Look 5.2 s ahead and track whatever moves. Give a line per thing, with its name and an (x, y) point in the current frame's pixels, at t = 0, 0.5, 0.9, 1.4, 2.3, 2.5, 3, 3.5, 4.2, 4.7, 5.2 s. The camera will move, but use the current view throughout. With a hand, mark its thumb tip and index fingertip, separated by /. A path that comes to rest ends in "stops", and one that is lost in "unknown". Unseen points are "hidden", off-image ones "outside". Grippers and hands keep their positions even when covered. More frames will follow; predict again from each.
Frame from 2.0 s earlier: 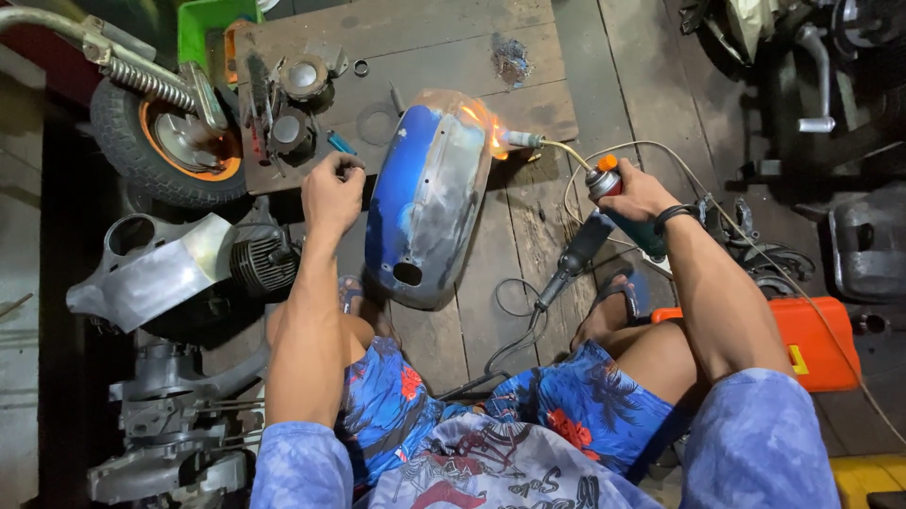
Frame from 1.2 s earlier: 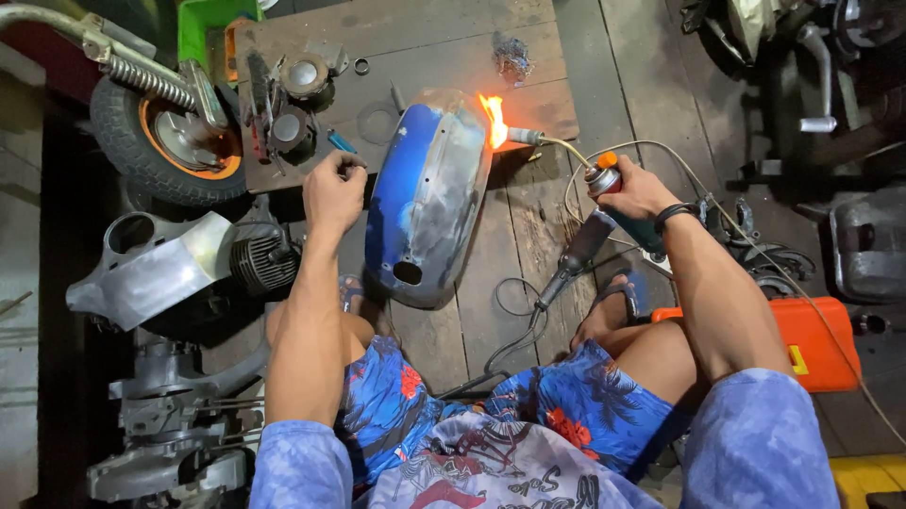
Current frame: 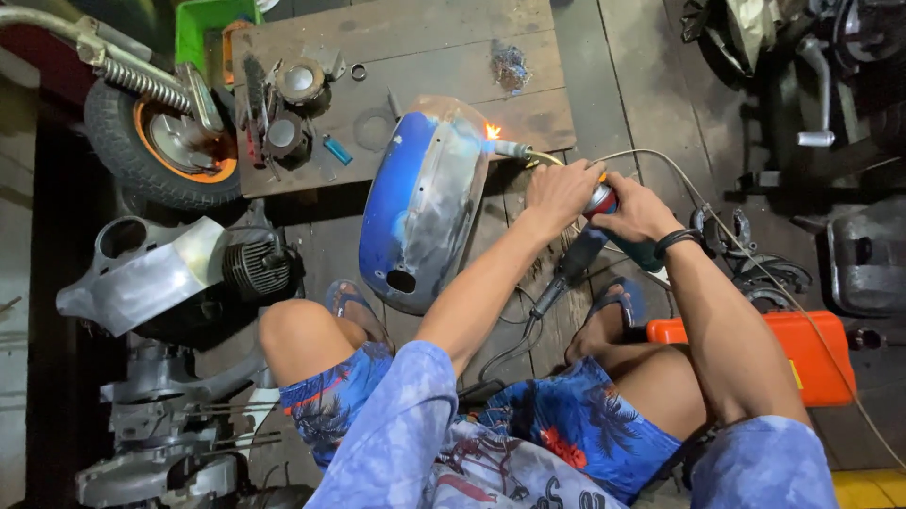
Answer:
gas blowtorch on a teal canister with an orange knob: (604, 199) (602, 197) (598, 195) (598, 192) (591, 187) stops
left hand: (592, 177)/(595, 171) (586, 174)/(593, 166) (586, 173)/(589, 164) (583, 168)/(585, 158) (576, 167)/(579, 153) (574, 168)/(578, 150) (410, 155)/(422, 146) (328, 172)/(329, 166) stops
right hand: (590, 223)/(606, 188) (587, 220)/(603, 182) (586, 218)/(601, 179) (581, 214)/(599, 171) (570, 209)/(592, 164) (572, 207)/(591, 163) (576, 205)/(590, 163) (577, 209)/(584, 165) (568, 211)/(582, 167) (574, 209)/(584, 166) (575, 205)/(589, 164)

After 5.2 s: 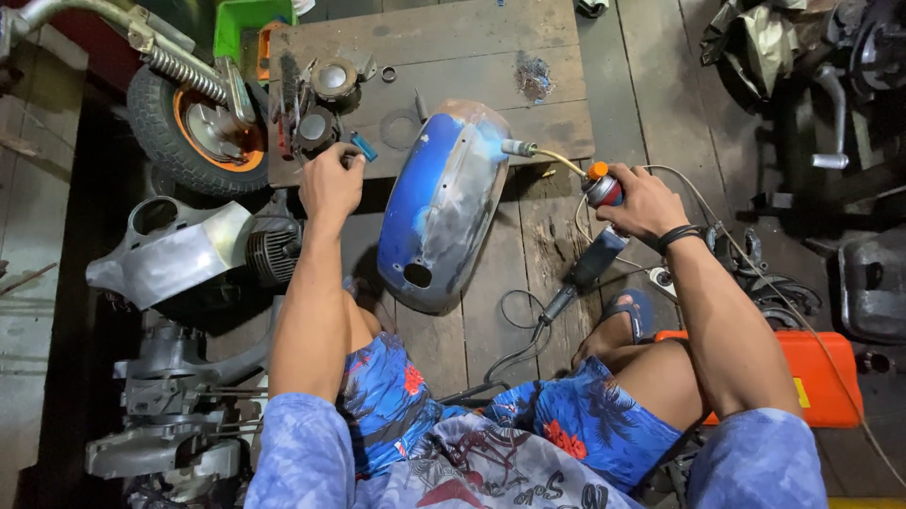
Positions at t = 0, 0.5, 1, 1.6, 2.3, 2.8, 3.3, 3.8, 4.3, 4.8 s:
gas blowtorch on a teal canister with an orange knob: (604, 191) (605, 185) (606, 184) (612, 189) (620, 190) (624, 190) (622, 190) (607, 187) (601, 182) (600, 181)
right hand: (594, 210)/(609, 172) (594, 203)/(609, 166) (597, 203)/(610, 166) (602, 205)/(617, 170) (606, 208)/(625, 174) (613, 210)/(631, 174) (610, 208)/(627, 174) (594, 205)/(612, 170) (590, 200)/(607, 163) (590, 201)/(606, 161)

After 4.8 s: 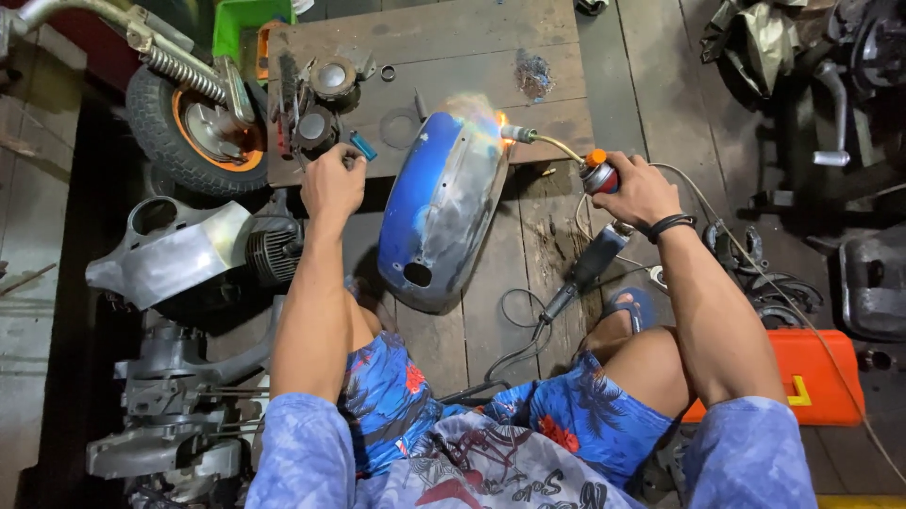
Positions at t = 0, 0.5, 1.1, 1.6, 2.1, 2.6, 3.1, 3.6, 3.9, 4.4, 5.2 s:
gas blowtorch on a teal canister with an orange knob: (600, 178) (603, 183) (602, 186) (603, 184) (605, 182) (610, 188) (625, 190) (625, 191) (623, 190) (610, 186) (602, 189)
right hand: (590, 199)/(606, 159) (593, 200)/(608, 163) (590, 203)/(606, 166) (591, 203)/(608, 164) (598, 204)/(610, 163) (598, 207)/(611, 169) (612, 211)/(629, 175) (616, 212)/(633, 177) (614, 214)/(628, 176) (602, 208)/(612, 168) (596, 211)/(605, 169)

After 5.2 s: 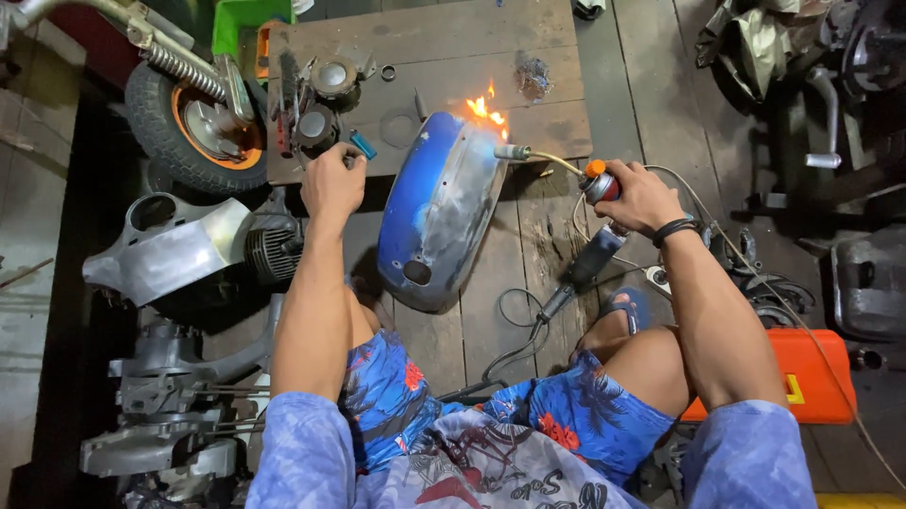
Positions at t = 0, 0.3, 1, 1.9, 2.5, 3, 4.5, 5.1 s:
gas blowtorch on a teal canister with an orange knob: (602, 188) (605, 185) (617, 193) (617, 204) (611, 202) (604, 190) (616, 201) (602, 190)
left hand: (356, 161)/(359, 161) (356, 163)/(358, 162) (609, 177)/(615, 153) (609, 193)/(610, 181) (600, 188)/(602, 176) (595, 176)/(599, 162) (610, 184)/(613, 175) (597, 155)/(601, 149)
right hand: (595, 210)/(605, 169) (592, 205)/(609, 166) (595, 211)/(617, 175) (598, 222)/(620, 192) (592, 224)/(609, 186) (583, 211)/(605, 169) (598, 220)/(620, 183) (586, 212)/(604, 177)

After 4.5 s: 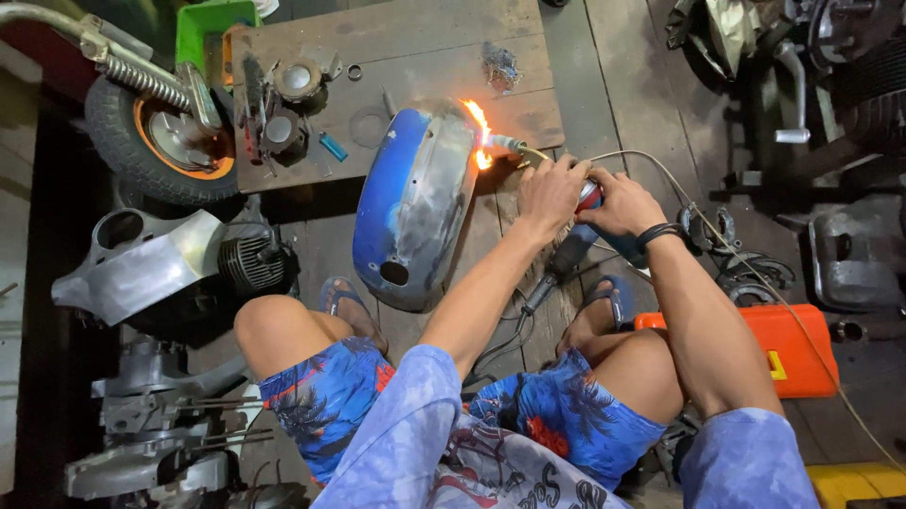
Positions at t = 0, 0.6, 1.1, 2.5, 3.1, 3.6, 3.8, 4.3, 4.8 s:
gas blowtorch on a teal canister with an orange knob: (589, 197) (566, 190) (377, 102) (274, 66) (270, 60) (293, 69) (292, 60) (517, 215) (527, 248)
left hand: (582, 180)/(584, 171) (563, 154)/(566, 147) (295, 88)/(275, 59) (227, 150)/(214, 140) (228, 149)/(214, 137) (234, 148)/(213, 139) (230, 156)/(208, 141) (264, 143)/(246, 130) (283, 146)/(269, 138)
right hand: (572, 217)/(592, 178) (558, 210)/(573, 174) (408, 120)/(423, 60) (313, 65)/(333, 65) (309, 63)/(329, 63) (312, 93)/(348, 47) (313, 88)/(340, 50) (518, 221)/(546, 198) (527, 249)/(550, 238)

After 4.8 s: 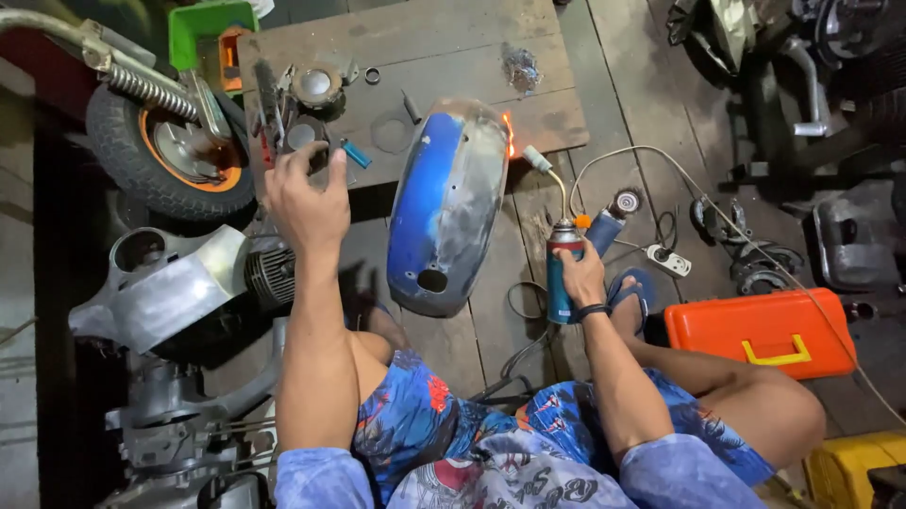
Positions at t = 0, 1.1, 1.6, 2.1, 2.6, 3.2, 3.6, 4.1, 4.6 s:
gas blowtorch on a teal canister with an orange knob: (565, 247) (359, 89) (328, 75) (323, 77) (332, 89) stops
blue angle grinder with a red wire cup brush: (603, 232) (603, 232) (603, 232) (603, 232) (603, 232) (586, 235) (598, 239) (628, 169) (628, 196)
left hand: (341, 156)/(324, 148) (246, 195)/(234, 188) (251, 192)/(228, 177) (258, 194)/(236, 180) (300, 190)/(285, 172) (474, 276)/(472, 269) (498, 265)/(498, 258) (590, 240)/(567, 216) (568, 251)/(558, 260)
right hand: (558, 249)/(577, 236) (365, 105)/(393, 57) (330, 94)/(356, 54) (331, 98)/(349, 55) (351, 118)/(388, 68) (571, 245)/(606, 254) (581, 247)/(606, 256) (619, 185)/(626, 175) (635, 184)/(638, 186)

